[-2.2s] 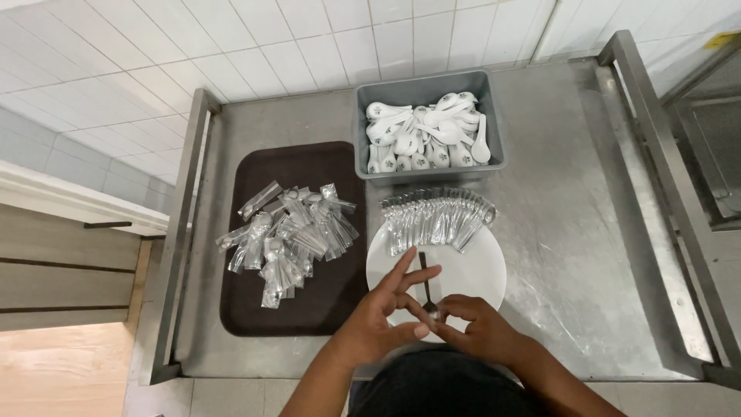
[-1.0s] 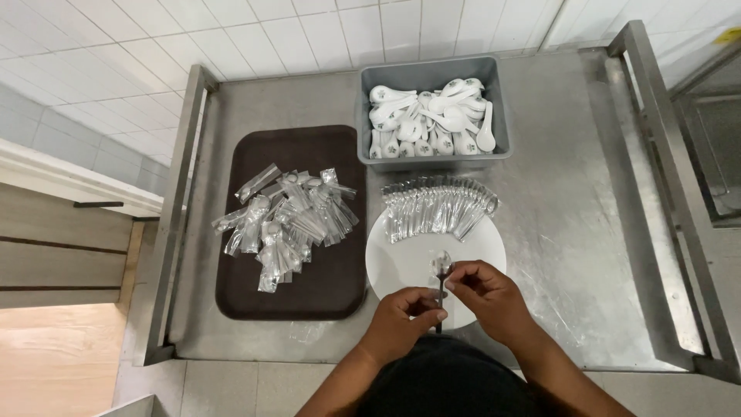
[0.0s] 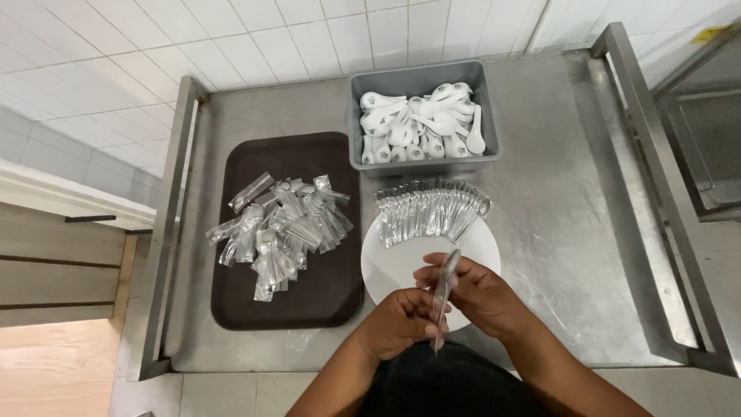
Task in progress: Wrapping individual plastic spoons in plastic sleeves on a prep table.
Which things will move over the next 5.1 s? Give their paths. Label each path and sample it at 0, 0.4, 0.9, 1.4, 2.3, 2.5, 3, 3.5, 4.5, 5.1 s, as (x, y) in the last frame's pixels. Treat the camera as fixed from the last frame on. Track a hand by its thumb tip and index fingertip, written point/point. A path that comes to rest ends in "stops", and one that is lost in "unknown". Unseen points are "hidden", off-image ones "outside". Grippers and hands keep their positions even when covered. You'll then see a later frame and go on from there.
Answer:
metal spoon in clear sleeve: (445, 297) (444, 274) (443, 283) (419, 280) (362, 221) (365, 221) (371, 220) (377, 220) stops
left hand: (436, 330)/(446, 313) (425, 301)/(440, 292) (437, 311)/(437, 306) (418, 288)/(414, 275) (362, 221)/(359, 220) (364, 220)/(360, 219) (370, 220)/(368, 218) (374, 221)/(374, 220) (374, 224)/(376, 234) (375, 228)/(374, 230)
right hand: (451, 280)/(428, 259) (453, 260)/(454, 249) (460, 256)/(444, 254) (425, 269)/(432, 264) (390, 208)/(373, 193) (389, 205)/(375, 198) (388, 206)/(374, 194) (389, 209)/(378, 196) stops

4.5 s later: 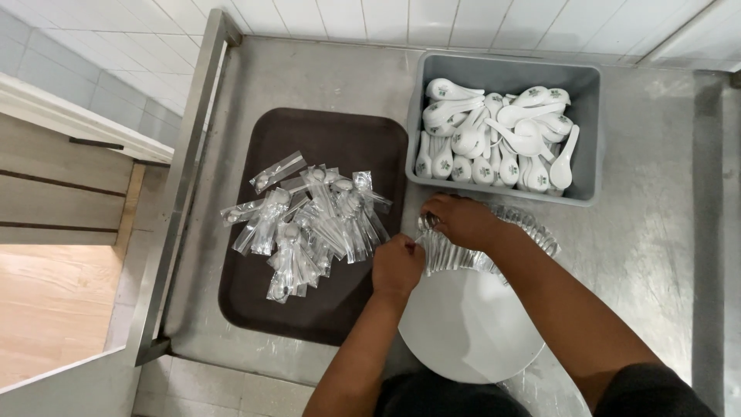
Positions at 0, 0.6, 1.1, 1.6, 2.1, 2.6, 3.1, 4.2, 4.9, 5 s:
left hand: (414, 242)/(413, 252) (415, 248)/(412, 248) (413, 254)/(411, 248) (415, 272)/(415, 251) (418, 271)/(414, 253) (408, 280)/(398, 260) (398, 310)/(385, 286) (403, 331)/(386, 303) (381, 330)/(365, 302) (371, 328)/(356, 304)
right hand: (435, 228)/(423, 210) (434, 228)/(427, 214) (434, 282)/(430, 250) (431, 276)/(432, 249) (431, 274)/(432, 249) (441, 287)/(442, 265) (557, 295)/(578, 278) (528, 248)/(537, 212) (550, 269)/(560, 248) (546, 275)/(558, 253)

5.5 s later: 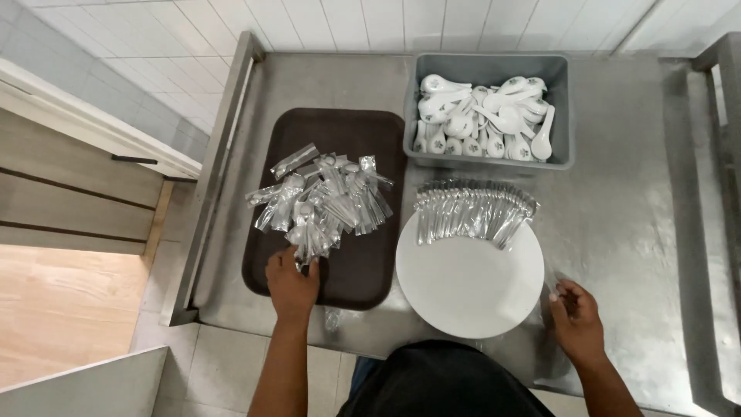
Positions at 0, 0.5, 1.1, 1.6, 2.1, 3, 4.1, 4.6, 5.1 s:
metal spoon in clear sleeve: hidden (299, 228) (298, 230) (409, 261) (482, 292) (481, 283) (488, 297) (485, 298) (482, 294)
left hand: (314, 261)/(295, 246) (299, 250)/(296, 237) (290, 248)/(295, 242) (399, 287)/(396, 277) (467, 322)/(461, 310) (465, 316)/(461, 300) (474, 335)/(489, 313) (473, 329)/(480, 319) (467, 316)/(482, 319)
right hand: (554, 296)/(563, 281) (553, 294)/(561, 281) (545, 290)/(546, 279) (520, 281)/(514, 265) (501, 275)/(494, 256) (512, 261)/(496, 244) (500, 261)/(497, 251) (516, 260)/(498, 253) (502, 265)/(500, 248)

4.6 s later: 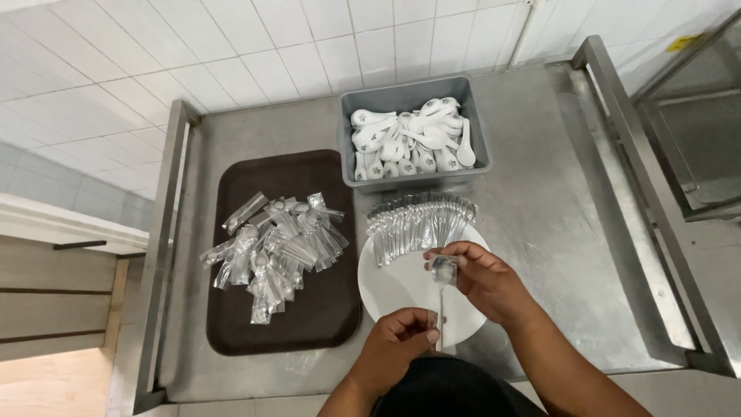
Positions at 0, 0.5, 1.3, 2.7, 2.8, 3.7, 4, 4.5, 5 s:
metal spoon in clear sleeve: (441, 301) (437, 298) (433, 289) (440, 281) (435, 282) (428, 285) (445, 283) (446, 297) (434, 279)
left hand: (437, 333)/(442, 322) (428, 322)/(443, 322) (434, 325)/(433, 318) (446, 317)/(443, 309) (439, 310)/(436, 306) (399, 260)/(401, 255) (419, 289)/(419, 288) (442, 333)/(455, 312) (428, 319)/(433, 301)
right hand: (459, 259)/(443, 256) (450, 267)/(444, 252) (451, 260)/(443, 248) (447, 256)/(439, 239) (446, 261)/(436, 245) (465, 312)/(455, 307) (475, 290)/(468, 282) (456, 280)/(458, 275) (443, 261)/(447, 256)

